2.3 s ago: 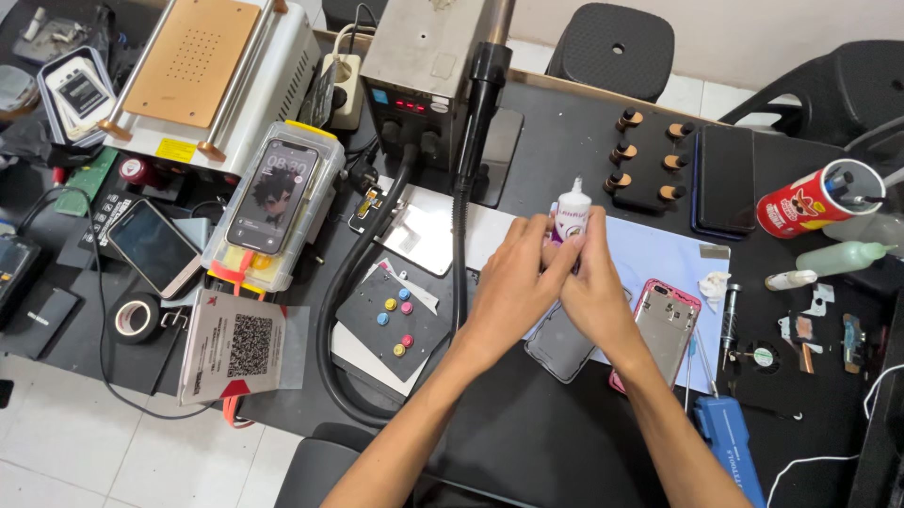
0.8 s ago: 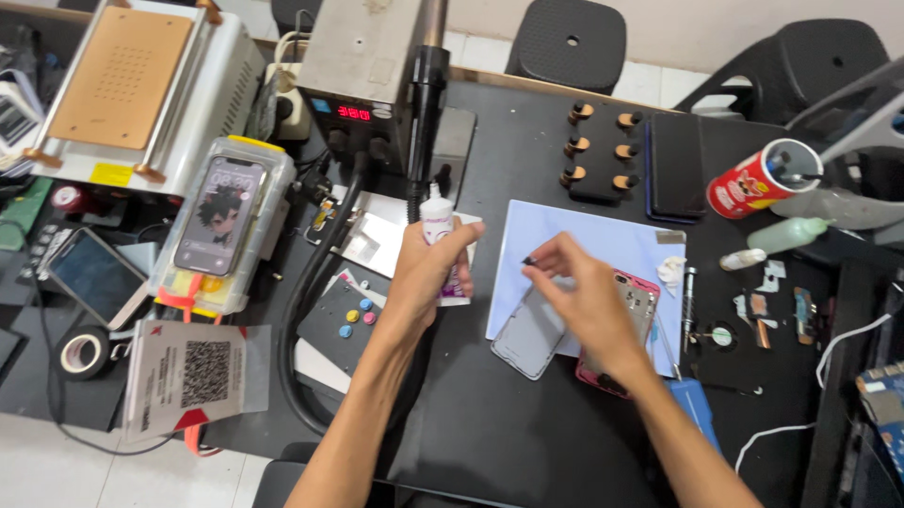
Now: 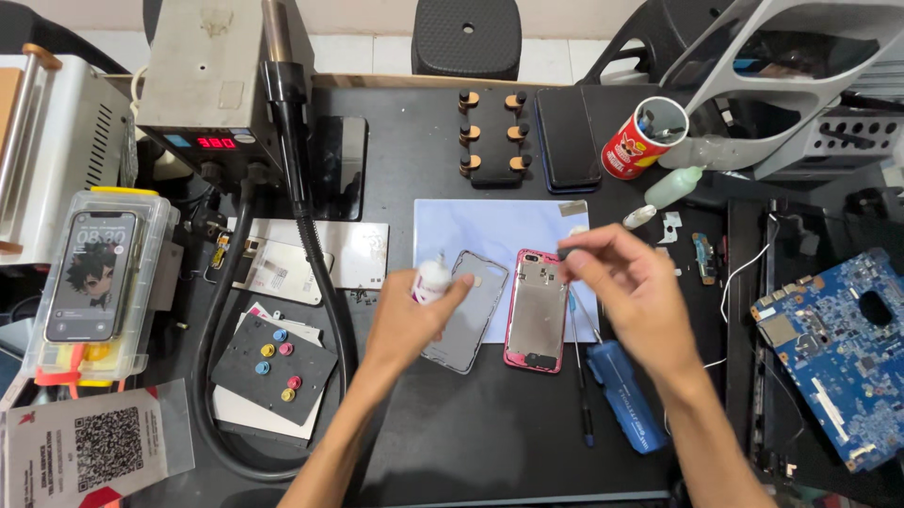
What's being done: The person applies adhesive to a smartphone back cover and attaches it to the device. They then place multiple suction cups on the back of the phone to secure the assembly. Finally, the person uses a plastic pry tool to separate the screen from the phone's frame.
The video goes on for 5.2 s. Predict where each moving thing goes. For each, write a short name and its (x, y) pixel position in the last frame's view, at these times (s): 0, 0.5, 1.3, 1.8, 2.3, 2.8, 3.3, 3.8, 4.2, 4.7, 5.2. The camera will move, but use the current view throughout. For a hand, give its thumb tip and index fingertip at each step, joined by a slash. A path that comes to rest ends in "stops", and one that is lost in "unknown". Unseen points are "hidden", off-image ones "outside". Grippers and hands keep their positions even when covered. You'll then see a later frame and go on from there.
white and purple glue tube: (432, 282) (479, 311) (482, 319) (483, 320) (484, 321) (483, 322) (482, 322) (475, 322) (472, 319) (464, 337) (463, 287)
small black glue cap: (564, 254) (542, 288) (540, 300) (541, 301) (540, 303) (539, 303) (537, 304) (505, 313) (504, 314) (459, 233) (429, 178)
left hand: (469, 283)/(447, 313) (495, 316)/(472, 305) (493, 320)/(467, 315) (495, 323)/(469, 316) (494, 323)/(468, 318) (492, 324)/(468, 314) (490, 325)/(466, 317) (481, 325)/(453, 327) (475, 331)/(453, 317) (482, 360)/(468, 344) (468, 298)/(446, 275)
right hand: (574, 262)/(564, 250) (555, 292)/(550, 285) (552, 306)/(551, 300) (554, 307)/(555, 303) (551, 308)/(552, 305) (549, 307)/(549, 301) (548, 311)/(547, 305) (518, 321)/(515, 308) (508, 324)/(516, 321) (491, 324)/(506, 333) (522, 291)/(531, 302)

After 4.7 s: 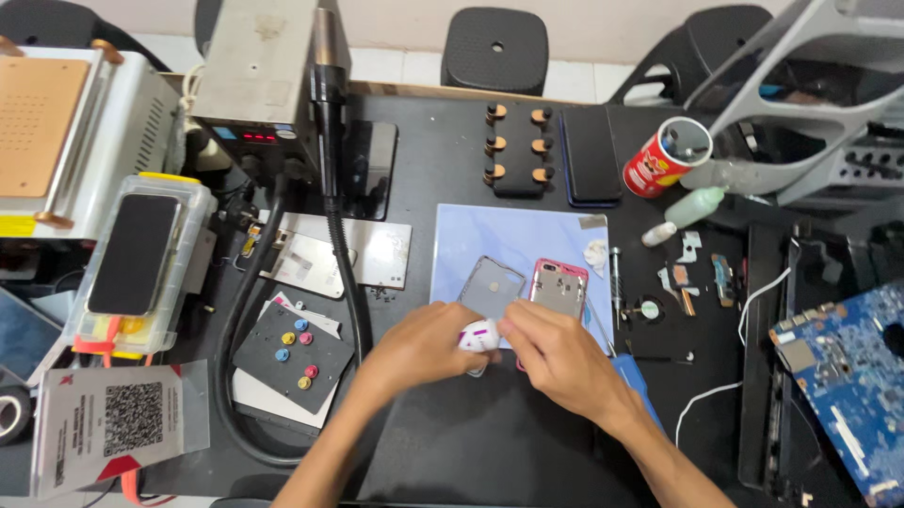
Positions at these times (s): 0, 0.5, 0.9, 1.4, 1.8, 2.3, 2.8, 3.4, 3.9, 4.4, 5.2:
white and purple glue tube: (479, 336) (480, 288) (422, 172) (407, 171) stops
small black glue cap: (478, 237) (451, 183) (434, 152) (425, 129) stops
red phone back cover with grey inside: (489, 294) (489, 294) (489, 294) (489, 294) (517, 289) (506, 293) (618, 251) (661, 229) (680, 216) (679, 214) (687, 219)
red-framed smartphone body: (555, 299) (555, 299) (555, 299) (555, 299) (555, 299) (555, 299) (555, 299) (555, 299) (554, 314) (498, 284) (492, 291)
left hand: (494, 361)/(481, 345) (484, 301)/(464, 277) (417, 197)/(404, 173) (477, 261)/(444, 204) (490, 331)/(462, 254) (487, 335)/(469, 260) (549, 264)/(502, 210) (546, 274)/(496, 234) (536, 322)/(488, 259) (479, 299)/(450, 241) (493, 300)/(451, 259)
right hand: (505, 326)/(519, 336) (537, 297)/(544, 308) (597, 268)/(604, 265) (622, 260)/(628, 260) (610, 265)/(614, 262) (599, 269)/(605, 268) (577, 305)/(581, 229) (604, 289)/(612, 215) (622, 268)/(641, 196) stops

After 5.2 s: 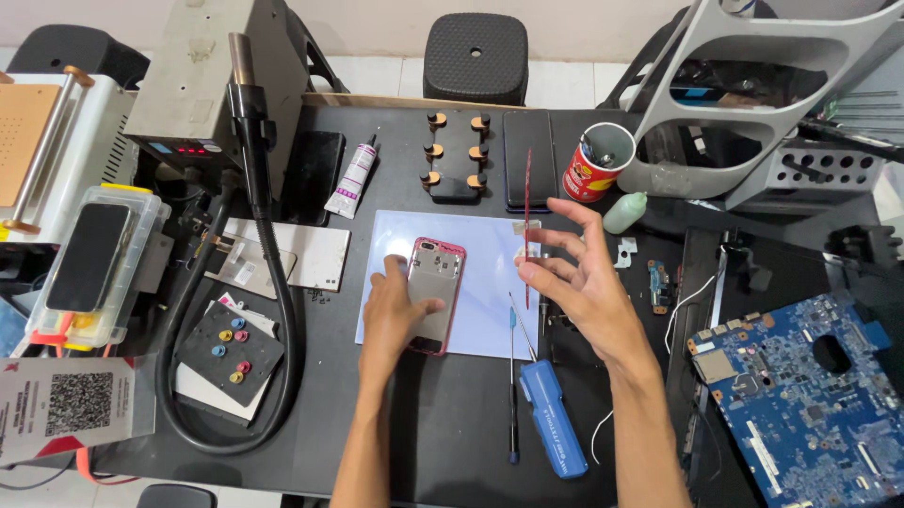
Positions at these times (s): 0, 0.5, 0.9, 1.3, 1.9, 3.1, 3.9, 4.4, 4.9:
red phone back cover with grey inside: (527, 229) (507, 234) (457, 251) (449, 265) (449, 273) (443, 270) (422, 274) (424, 274) (418, 267)
red-framed smartphone body: (432, 296) (431, 269) (410, 260) (421, 274) (427, 275) (425, 273) (408, 275) (411, 275) (404, 270)
left hand: (442, 305)/(402, 265) (427, 272)/(420, 238) (418, 266)/(398, 212) (429, 281)/(426, 229) (417, 282)/(429, 233) (426, 274)/(426, 228) (389, 258)/(412, 249) (390, 256)/(417, 252) (389, 254)/(411, 243)
right hand: (525, 274)/(552, 205) (504, 287)/(519, 215) (440, 305)/(450, 240) (429, 318)/(440, 252) (423, 324)/(436, 259) (420, 328)/(426, 260) (453, 310)/(431, 273) (451, 313)/(432, 284) (432, 322)/(405, 298)

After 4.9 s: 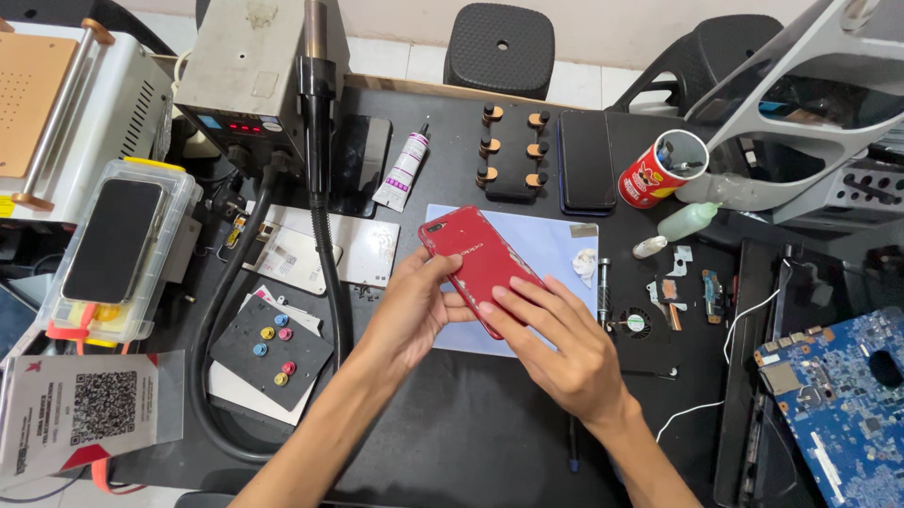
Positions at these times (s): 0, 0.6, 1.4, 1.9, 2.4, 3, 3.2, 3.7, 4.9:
red phone back cover with grey inside: (482, 268) (481, 270) (543, 285) (523, 291) (554, 293) (554, 298) (555, 298) (557, 296) hidden
red-framed smartphone body: (482, 271) (481, 273) (544, 281) (526, 285) (559, 291) (556, 299) (556, 299) (558, 299) (489, 318)
left hand: (455, 253)/(472, 242) (457, 258)/(471, 240) (477, 284)/(491, 253) (490, 302)/(500, 274) (495, 306)/(511, 285) (499, 332)/(527, 292) (502, 329)/(528, 292) (503, 334)/(526, 301) (487, 297)/(470, 279)
right hand: (508, 329)/(490, 302) (521, 328)/(498, 307) (595, 295)/(602, 281) (554, 309)/(564, 282) (540, 315)/(531, 291) (555, 321)/(554, 306) (555, 319)/(553, 306) (547, 339)/(531, 330) (506, 314)/(514, 274)

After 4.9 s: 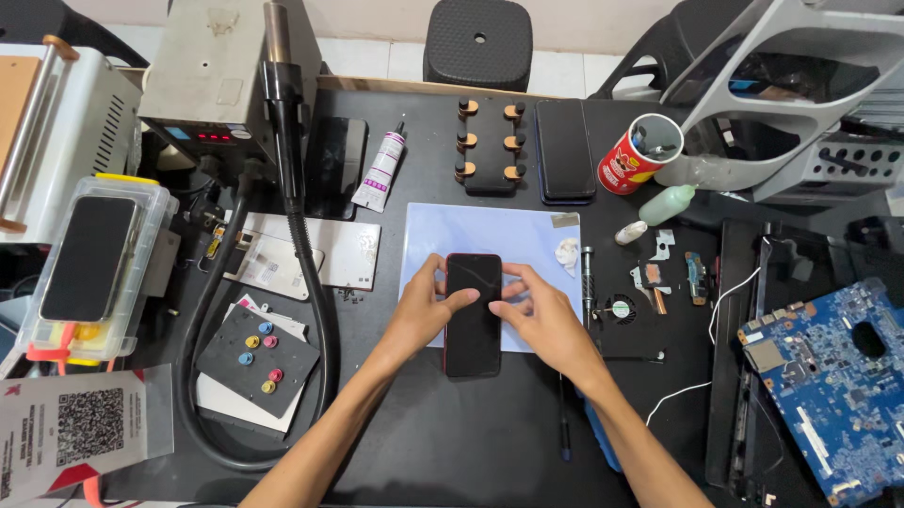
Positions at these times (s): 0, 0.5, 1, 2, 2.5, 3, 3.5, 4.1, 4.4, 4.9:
red-framed smartphone body: (473, 315) (476, 324) (481, 355) stops
black smartphone: (490, 145) (490, 145) (490, 145) (491, 199) (480, 265) (472, 256) (459, 245) (469, 254) (483, 265) (487, 282)
copper clamp with black knob: (468, 107) (468, 107) (468, 107) (480, 146) (464, 219) (449, 210) (428, 207) (441, 213) (461, 221) (478, 237)
copper clamp with black knob: (466, 140) (466, 140) (466, 140) (466, 200) (458, 274) (445, 264) (437, 262) (448, 267) (460, 275) (467, 287)
copper clamp with black knob: (514, 110) (514, 110) (514, 110) (531, 161) (512, 229) (502, 217) (485, 198) (498, 208) (517, 225) (527, 254)
copper clamp with black knob: (514, 141) (514, 141) (514, 141) (525, 208) (507, 274) (515, 280) (517, 283) stops
copper clamp with black knob: (514, 172) (514, 172) (514, 172) (514, 251) (497, 313) (495, 304) (497, 282) (513, 279) (541, 259) (538, 263)
left hand: (474, 294)/(457, 276) (471, 303)/(431, 292) (470, 174)/(434, 161) (486, 226)/(476, 188) (478, 289)/(458, 264) (470, 279)/(450, 257) (469, 268)/(443, 252) (477, 278)/(455, 265) (484, 290)/(466, 271) (485, 307)/(467, 284)
right hand: (494, 309)/(500, 269) (498, 298)/(504, 261) (534, 282)/(533, 250) (565, 240)/(561, 254) (526, 280)/(519, 263) (523, 282)/(527, 275) (504, 293)/(503, 274) (531, 289)/(521, 273) (534, 267)/(549, 249) (526, 287)/(541, 234)

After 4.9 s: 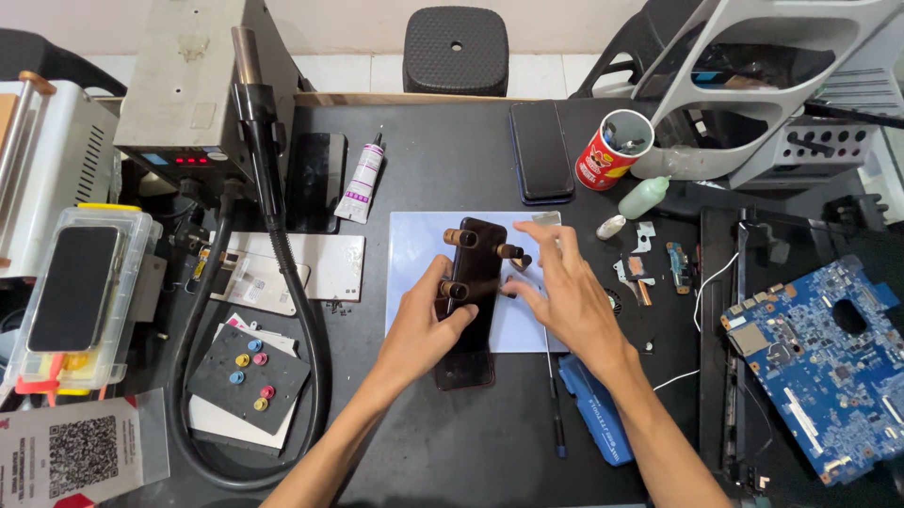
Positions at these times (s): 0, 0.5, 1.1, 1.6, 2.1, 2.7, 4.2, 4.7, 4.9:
black smartphone: (473, 282) (475, 287) (473, 289) (483, 307) (445, 253) (441, 264) (460, 269) (462, 269) (466, 273)
copper clamp with black knob: (460, 238) (469, 242) (465, 242) (493, 253) (447, 197) (459, 217) (488, 233) (490, 236) (496, 242)
copper clamp with black knob: (453, 289) (458, 293) (455, 291) (458, 293) (472, 229) (471, 254) (487, 272) (493, 287) (494, 298)
copper clamp with black knob: hidden hidden hidden hidden (501, 267) (482, 297) (489, 322) stops
left hand: (472, 308)/(453, 286) (472, 314)/(457, 287) (470, 313)/(458, 288) (467, 328)/(479, 285) (454, 262)/(454, 242) (454, 273)/(446, 248) (468, 286)/(463, 263) (467, 289)/(462, 261) (473, 290)/(470, 260)
right hand: (512, 285)/(524, 232) (519, 265)/(533, 267) (513, 289)/(517, 254) (508, 277)/(500, 235) (492, 285)/(507, 269) (485, 319)/(489, 276) (489, 292)/(515, 268) (495, 280)/(506, 272) (511, 261)/(516, 263)

